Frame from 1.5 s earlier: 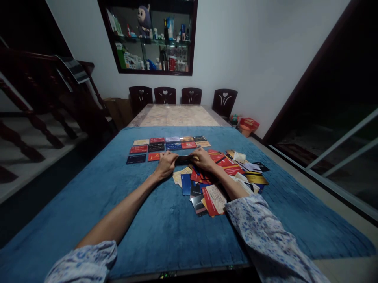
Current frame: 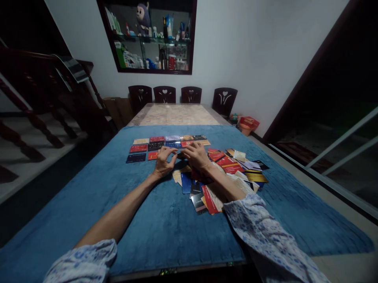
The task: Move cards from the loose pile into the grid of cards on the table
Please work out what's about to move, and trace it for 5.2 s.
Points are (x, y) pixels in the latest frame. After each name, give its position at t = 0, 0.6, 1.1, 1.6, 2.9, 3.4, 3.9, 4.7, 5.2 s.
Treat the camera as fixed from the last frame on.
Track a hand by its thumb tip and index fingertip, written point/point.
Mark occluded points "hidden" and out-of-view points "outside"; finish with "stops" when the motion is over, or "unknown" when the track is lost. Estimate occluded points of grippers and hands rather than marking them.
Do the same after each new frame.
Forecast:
gold card: (181, 155) (180, 155) (180, 156) (179, 156) (181, 156) (184, 155) (186, 149) (187, 138) (186, 135)
left hand: (175, 155)/(177, 152) (171, 157)/(173, 157) (171, 158)/(174, 155) (170, 160)/(175, 153) (174, 162)/(177, 153) (177, 161)/(178, 155) (180, 155)/(181, 150) (182, 143)/(182, 140) (181, 140)/(182, 138)
right hand: (182, 154)/(179, 152) (187, 155)/(183, 155) (188, 154)/(183, 152) (188, 157)/(183, 151) (188, 161)/(187, 153) (191, 160)/(191, 155) (194, 154)/(193, 150) (195, 142)/(194, 140) (193, 139)/(192, 137)

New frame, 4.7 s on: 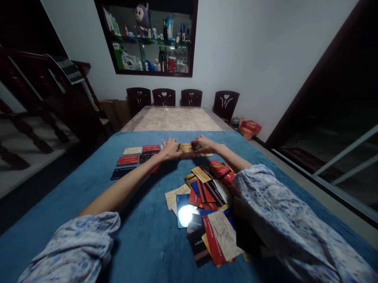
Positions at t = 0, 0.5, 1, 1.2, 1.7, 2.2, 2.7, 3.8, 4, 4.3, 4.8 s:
tan card with dark stripe: (201, 174) (201, 174) (201, 174) (201, 174) (201, 174) (201, 174) (201, 174) (201, 175) (196, 175) (189, 176) (182, 177)
left hand: (180, 153)/(180, 150) (179, 149)/(180, 146) (179, 150)/(179, 149) (178, 151)/(178, 150) (179, 151)/(179, 150) (178, 149)/(181, 146) (182, 153)/(188, 150) (187, 176)/(203, 172) (182, 178)/(197, 173) (175, 181)/(190, 175) (177, 182)/(182, 176)
right hand: (195, 152)/(194, 150) (193, 148)/(192, 146) (194, 149)/(191, 147) (193, 149)/(190, 147) (193, 149)/(189, 147) (193, 148)/(189, 144) (197, 148)/(192, 145) (207, 174)/(203, 173) (200, 175)/(197, 173) (195, 174)/(189, 173) (186, 181)/(183, 175)

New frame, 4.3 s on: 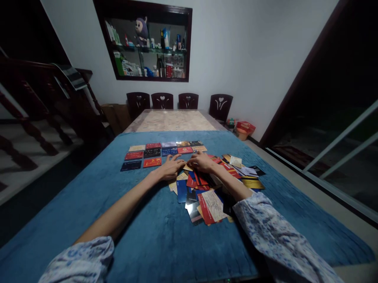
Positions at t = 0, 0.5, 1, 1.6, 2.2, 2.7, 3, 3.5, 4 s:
tan card with dark stripe: (187, 167) (181, 168) (181, 168) (182, 164) (180, 160) (180, 159) (179, 159) (179, 161) (178, 163)
left hand: (175, 171)/(188, 167) (177, 172)/(181, 167) (176, 167)/(178, 168) (172, 164)/(175, 164) (171, 166)/(176, 165) (173, 164)/(176, 162) (173, 162)/(176, 160) (171, 163)/(174, 164) (171, 165)/(174, 162)
right hand: (192, 165)/(187, 165) (184, 171)/(182, 167) (188, 168)/(184, 167) (191, 165)/(189, 166) (187, 160)/(185, 160) (184, 157)/(182, 156) (182, 159)/(178, 157) (184, 159)/(181, 159) (186, 159)/(183, 159)

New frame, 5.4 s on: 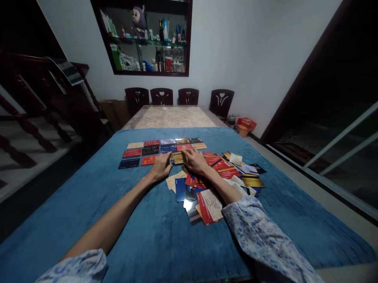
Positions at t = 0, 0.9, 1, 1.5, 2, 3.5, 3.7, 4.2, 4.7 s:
tan card with dark stripe: (177, 158) (186, 154) (188, 154) (197, 147) (200, 143) stops
left hand: (171, 165)/(173, 153) (179, 161)/(181, 153) (181, 160)/(184, 152) (191, 154)/(192, 148) (194, 148)/(194, 146) (195, 149)/(196, 147) (195, 149)/(196, 147) (196, 150)/(198, 150) (204, 156)/(208, 155)
right hand: (185, 161)/(181, 151) (193, 155)/(190, 150) (195, 155)/(192, 150) (205, 151)/(201, 146) (205, 147)/(202, 143) (204, 147)/(202, 146) (204, 146)/(202, 145) (211, 148)/(207, 145) (220, 155)/(216, 154)

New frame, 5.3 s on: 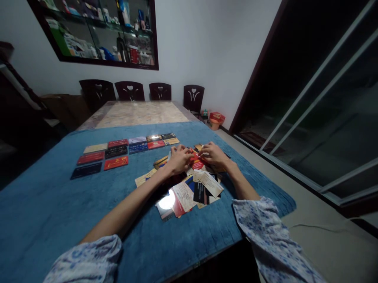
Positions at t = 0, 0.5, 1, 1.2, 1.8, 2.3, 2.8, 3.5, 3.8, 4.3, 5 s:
red card: (197, 161) (197, 161) (195, 160) (195, 160) (194, 156) (193, 156) (193, 151) (194, 151) (191, 154) (188, 154) (187, 154)
left hand: (191, 162)/(195, 160) (191, 166)/(195, 167) (191, 166)/(189, 165) (190, 165)/(188, 165) (185, 155)/(187, 159) (182, 155)/(187, 156) (184, 155)/(188, 156) (180, 153)/(187, 150) (184, 154)/(188, 153) (179, 155)/(182, 153) (179, 158)/(183, 150)
right hand: (200, 157)/(198, 157) (200, 161)/(197, 161) (199, 163)/(195, 161) (198, 163)/(195, 161) (202, 157)/(197, 157) (200, 158)/(195, 158) (200, 150)/(198, 150) (196, 148)/(193, 147) (192, 152)/(189, 150) (196, 153)/(192, 150) (198, 156)/(191, 148)

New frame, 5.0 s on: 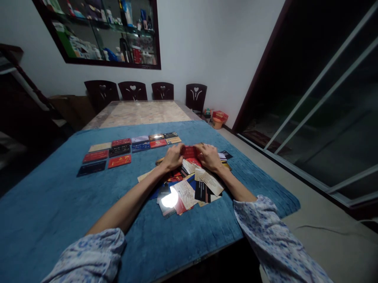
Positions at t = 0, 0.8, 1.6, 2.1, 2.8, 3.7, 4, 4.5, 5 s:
red card: (189, 153) (190, 152) (189, 154) (188, 156) (177, 163) (152, 167) (142, 167) (121, 167) (104, 164)
left hand: (181, 157)/(185, 149) (183, 158)/(186, 151) (181, 161)/(184, 153) (179, 162)/(183, 155) (169, 168)/(173, 161) (143, 173)/(147, 164) (132, 174)/(137, 164) (112, 174)/(118, 164) (95, 172)/(101, 161)
right hand: (200, 155)/(193, 146) (196, 158)/(195, 148) (195, 160)/(194, 150) (194, 163)/(191, 154) (184, 168)/(182, 159) (160, 173)/(160, 163) (149, 172)/(150, 163) (130, 172)/(133, 164) (113, 169)/(116, 161)

